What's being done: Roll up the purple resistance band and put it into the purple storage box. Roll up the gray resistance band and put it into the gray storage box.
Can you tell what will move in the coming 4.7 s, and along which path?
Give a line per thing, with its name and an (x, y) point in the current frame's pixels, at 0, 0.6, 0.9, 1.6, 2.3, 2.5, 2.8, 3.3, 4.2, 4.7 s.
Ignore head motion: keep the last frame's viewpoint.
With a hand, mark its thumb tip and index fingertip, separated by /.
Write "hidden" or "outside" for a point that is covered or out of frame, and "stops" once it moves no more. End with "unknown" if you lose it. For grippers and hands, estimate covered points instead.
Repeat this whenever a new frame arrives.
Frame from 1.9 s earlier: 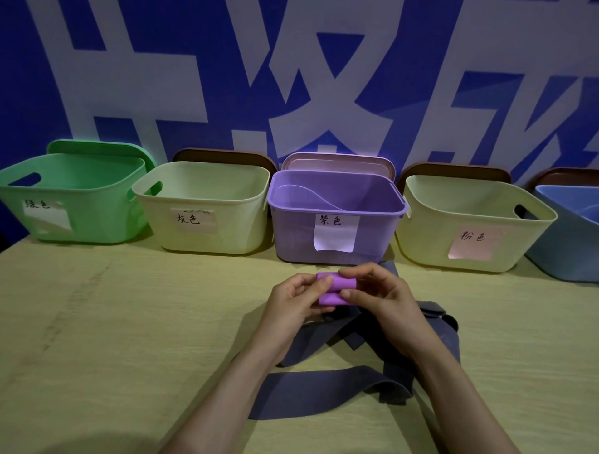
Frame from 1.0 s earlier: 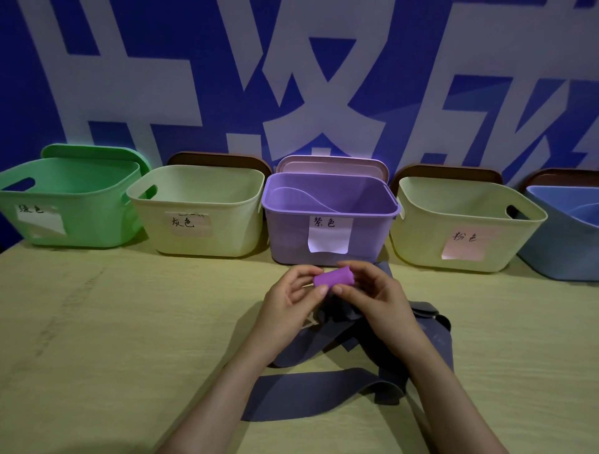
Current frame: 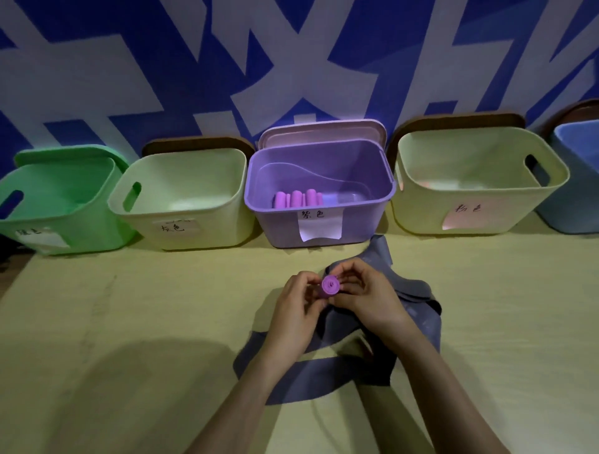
purple resistance band: (329, 286) (330, 85) (327, 99) (332, 190) (328, 194) (327, 190) (329, 189) (329, 189) hidden hidden
gray resistance band: (304, 378) (304, 378) (304, 378) (304, 378) (304, 378) (304, 378) (304, 378) (304, 378) (296, 371) (364, 158)
left hand: (322, 300)/(324, 282) (320, 123)/(323, 102) (320, 132)/(313, 116) (305, 190)/(312, 197) (306, 194)/(314, 197) (310, 184)/(312, 182) (291, 127)/(295, 117) (342, 290)/(340, 271) (293, 316)/(289, 311) (293, 247)/(292, 168)
right hand: (326, 300)/(331, 278) (323, 109)/(336, 63) (329, 116)/(336, 88) (333, 181)/(340, 184) (336, 187)/(340, 192) (330, 186)/(337, 191) (358, 112)/(359, 104) (375, 268)/(383, 243) (374, 286)/(355, 279) (450, 195)/(432, 180)

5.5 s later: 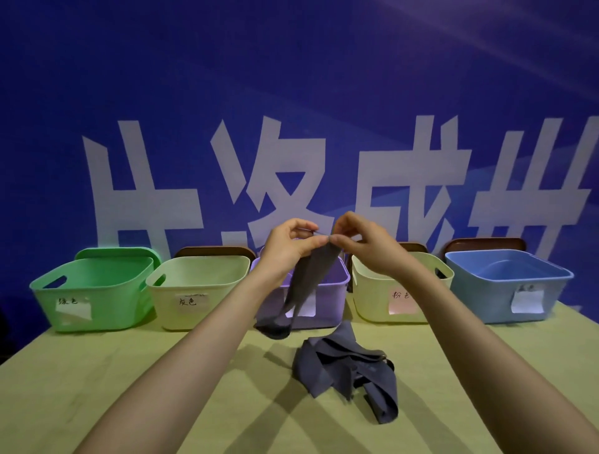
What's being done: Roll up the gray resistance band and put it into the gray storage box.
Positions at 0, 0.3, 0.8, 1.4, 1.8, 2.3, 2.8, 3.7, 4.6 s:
gray resistance band: (309, 276) (322, 297) (310, 302) (316, 287) (322, 311) (319, 431) outside (316, 450) (320, 450)
left hand: (326, 234)/(317, 226) (316, 234)/(307, 236) (302, 245)/(308, 240) (310, 314)/(315, 305) (314, 337)/(320, 321) (311, 418)/(307, 410) (302, 351)/(294, 341) (299, 344)/(304, 348) (303, 356)/(302, 346)
right hand: (328, 237)/(330, 234) (320, 237)/(319, 233) (321, 226)/(310, 226) (322, 223)/(318, 218) (326, 246)/(321, 243) (315, 335)/(313, 334) (306, 351)/(305, 345) stops

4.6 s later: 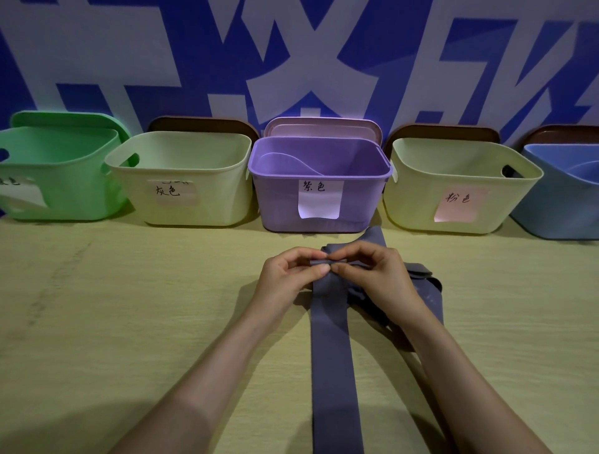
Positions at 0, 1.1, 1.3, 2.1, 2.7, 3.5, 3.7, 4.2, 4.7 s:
gray resistance band: (333, 356) (335, 354) (335, 353) (330, 345) (330, 342) (333, 336) (332, 336) (323, 326) (325, 322)
left hand: (326, 268)/(325, 256) (327, 267)/(325, 258) (328, 269)/(323, 257) (324, 259)/(332, 259) (321, 268)/(318, 253) (333, 275)/(329, 268) (326, 260)/(327, 269) (323, 262)/(318, 256) (330, 276)/(322, 255)
right hand: (333, 265)/(330, 257) (332, 258)/(326, 262) (333, 260)/(326, 258) (333, 269)/(331, 239) (332, 268)/(330, 246) (333, 272)/(327, 254) (332, 275)/(325, 256) (327, 277)/(327, 248) (332, 264)/(328, 262)

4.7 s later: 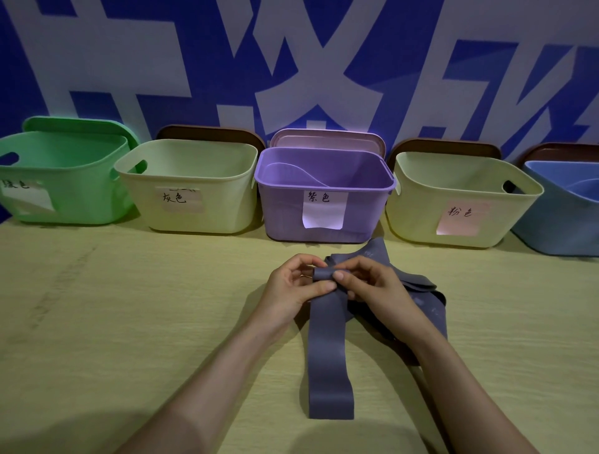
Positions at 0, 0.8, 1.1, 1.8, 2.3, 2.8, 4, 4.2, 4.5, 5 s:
gray resistance band: (328, 332) (336, 323) (331, 316) (337, 310) (338, 306) (332, 291) (334, 284) (335, 280) (334, 281) (329, 273)
left hand: (334, 287)/(325, 266) (328, 267)/(336, 275) (328, 272)/(330, 269) (333, 284)/(332, 280) (326, 270)/(333, 275) (325, 274)/(324, 261) (334, 291)/(327, 288) (337, 297)/(333, 284) (330, 270)/(334, 278) (326, 281)/(327, 263)
right hand: (336, 275)/(332, 273) (335, 285)/(334, 265) (333, 284)/(334, 258) (338, 274)/(334, 265) (333, 289)/(333, 270) (337, 283)/(335, 257) (343, 275)/(339, 259) (340, 286)/(340, 266) (337, 291)/(337, 268) (337, 279)/(333, 267)

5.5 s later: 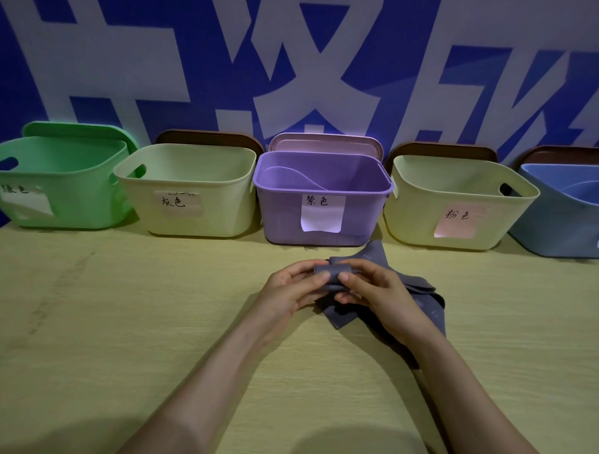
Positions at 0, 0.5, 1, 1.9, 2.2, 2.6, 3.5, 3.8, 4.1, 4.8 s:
gray resistance band: (332, 275) (332, 268) (326, 283) (246, 58) (195, 94) (181, 161) (173, 186) stops
left hand: (325, 276)/(330, 264) (326, 277)/(329, 257) (322, 300)/(316, 287) (244, 99)/(238, 71) (195, 112)/(188, 96) (176, 167)/(176, 168) (167, 186)/(171, 194) (168, 190)/(168, 200) (171, 177)/(166, 193) (301, 85)/(306, 78)
right hand: (342, 276)/(331, 263) (337, 278)/(346, 254) (330, 293)/(328, 280) (253, 81)/(251, 62) (202, 105)/(203, 98) (186, 169)/(191, 164) (174, 194)/(177, 197) (187, 183)/(179, 188) (192, 182)/(181, 183) (361, 70)/(357, 54)

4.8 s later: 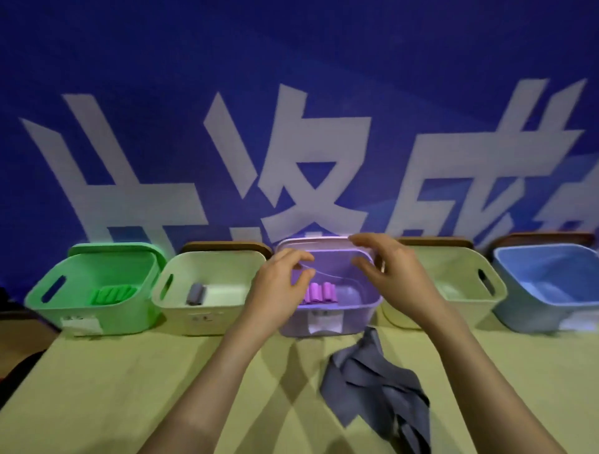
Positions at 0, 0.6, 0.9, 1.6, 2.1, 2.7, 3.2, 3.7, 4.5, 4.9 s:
gray resistance band: hidden (368, 372) (354, 373) (361, 381) (353, 383) (344, 395) (335, 403) (345, 412) outside outside
left hand: (309, 269)/(312, 261) (356, 387)/(351, 356) (325, 389)/(330, 378) (317, 332)/(319, 322) (336, 339)/(336, 327) (351, 379)/(356, 371) (354, 387)/(332, 350) (345, 425)/(352, 411) (338, 427)/(309, 384) (319, 377)/(321, 377)
right hand: (354, 260)/(350, 242) (384, 384)/(392, 355) (389, 388)/(395, 371) (340, 361)/(341, 350) (345, 366)/(344, 347) (362, 322)/(356, 319) (365, 345)/(342, 343) (363, 337)/(359, 330) (334, 387)/(330, 377) (335, 376)/(331, 376)

